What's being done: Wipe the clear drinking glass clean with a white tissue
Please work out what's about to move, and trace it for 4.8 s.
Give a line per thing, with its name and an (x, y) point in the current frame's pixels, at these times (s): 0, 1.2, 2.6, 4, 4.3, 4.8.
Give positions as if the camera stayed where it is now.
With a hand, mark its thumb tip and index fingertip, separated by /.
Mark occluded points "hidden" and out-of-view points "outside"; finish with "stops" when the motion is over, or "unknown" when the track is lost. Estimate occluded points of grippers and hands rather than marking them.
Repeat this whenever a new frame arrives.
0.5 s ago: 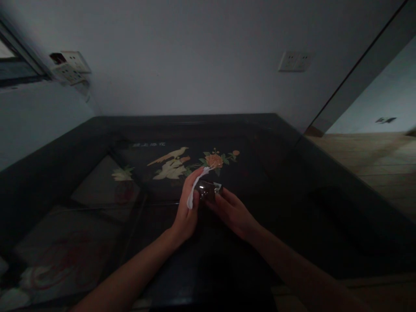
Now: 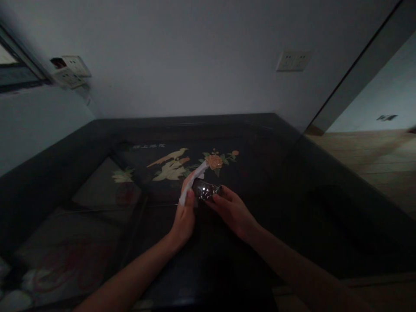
clear drinking glass: (207, 191) (217, 192) (216, 190) hidden (219, 192) (214, 189)
white tissue: (192, 180) (206, 187) (204, 186) (210, 189) (208, 186) (200, 187)
left hand: (188, 190)/(197, 176) (214, 208)/(212, 176) (206, 201)/(210, 175) (210, 207)/(218, 184) (205, 203)/(214, 181) (200, 201)/(202, 174)

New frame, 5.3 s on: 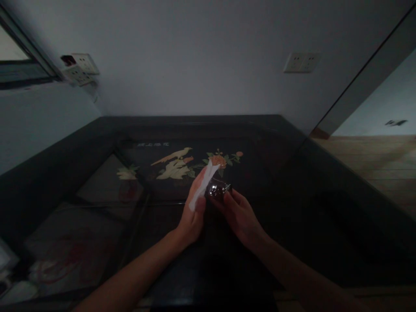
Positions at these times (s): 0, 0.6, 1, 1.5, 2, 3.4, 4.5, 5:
white tissue: (204, 184) (217, 192) (204, 186) (193, 182) (198, 183) (195, 179) (196, 178) (194, 181)
left hand: (201, 197)/(206, 173) (221, 212)/(227, 186) (200, 199)/(209, 179) (198, 195)/(208, 188) (198, 197)/(201, 176) (192, 187)/(201, 180) (193, 188)/(205, 182) (196, 193)/(205, 186)
right hand: (224, 193)/(218, 185) (217, 198)/(215, 185) (221, 196)/(217, 182) (220, 199)/(216, 181) (219, 198)/(214, 182) stops

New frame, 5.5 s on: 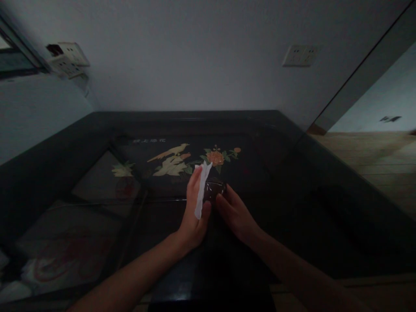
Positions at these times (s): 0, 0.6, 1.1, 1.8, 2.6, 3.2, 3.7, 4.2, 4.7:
clear drinking glass: (215, 191) (218, 190) (214, 187) (217, 183) (217, 181) (227, 182) (219, 179) (219, 181) (222, 177)
white tissue: (203, 185) (206, 186) (200, 179) (199, 176) (196, 176) (213, 182) (195, 181) (196, 185) (205, 195)
left hand: (207, 203)/(202, 172) (210, 205)/(209, 174) (205, 195)/(204, 170) (199, 184)/(207, 174) (193, 182)/(204, 187) (210, 202)/(217, 179) (195, 187)/(200, 185) (197, 192)/(202, 188) (199, 185)/(208, 176)
right hand: (216, 195)/(210, 183) (215, 195)/(212, 183) (222, 190)/(214, 185) (224, 186)/(217, 182) (226, 184)/(218, 180) (229, 182)/(219, 179) (228, 182)/(220, 178) (221, 190)/(222, 175) (221, 188)/(229, 166)

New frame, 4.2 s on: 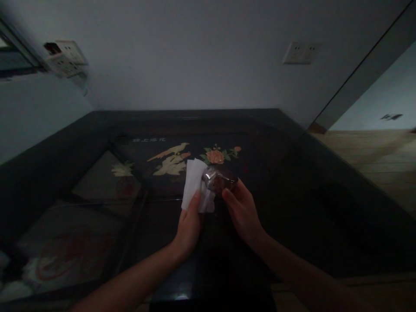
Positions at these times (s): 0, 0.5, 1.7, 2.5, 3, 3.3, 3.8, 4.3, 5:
white tissue: (196, 185) (205, 195) (203, 184) (196, 181) (203, 186) (216, 188) (197, 184) (219, 191) (200, 184)
left hand: (197, 191)/(202, 187) (198, 184)/(207, 175) (210, 198)/(209, 177) (196, 183)/(202, 178) (207, 193)/(211, 184) (217, 206)/(223, 183) (199, 191)/(207, 187) (217, 210)/(224, 187) (206, 199)/(210, 180)
right hand: (221, 190)/(222, 175) (221, 188)/(229, 165) (222, 189)/(225, 176) (223, 182)/(228, 170) (219, 186)/(219, 177) (224, 183)/(222, 178) (223, 190)/(224, 173) (227, 185)/(227, 176) (227, 185)/(224, 178)

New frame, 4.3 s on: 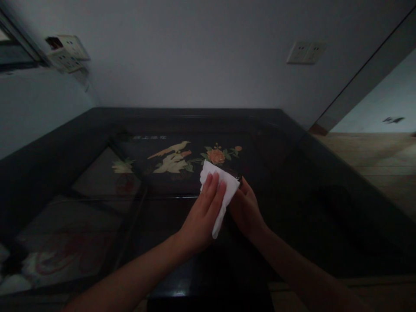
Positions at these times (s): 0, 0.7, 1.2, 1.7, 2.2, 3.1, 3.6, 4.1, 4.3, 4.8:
white tissue: (220, 190) (201, 182) (223, 187) (199, 177) (197, 178) (220, 187) (197, 175) (206, 181) (216, 185) (196, 177)
left hand: (218, 208)/(226, 185) (207, 197)/(211, 178) (220, 208)/(230, 184) (202, 185)/(210, 182) (198, 187)/(204, 180) (217, 206)/(224, 182) (200, 183)/(204, 181) (208, 193)/(206, 172) (221, 207)/(228, 183) (198, 184)/(205, 181)

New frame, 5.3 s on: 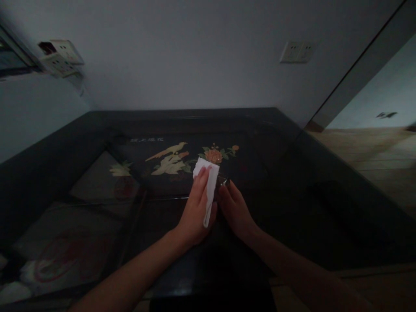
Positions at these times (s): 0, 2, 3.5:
clear drinking glass: (222, 185) (214, 182) (220, 178)
white tissue: (208, 183) (193, 177) (200, 183)
left hand: (216, 203)/(212, 176) (204, 191)/(207, 177) (207, 194)/(209, 180)
right hand: (219, 186)/(215, 179) (224, 184)/(216, 181) (227, 181)/(220, 176)

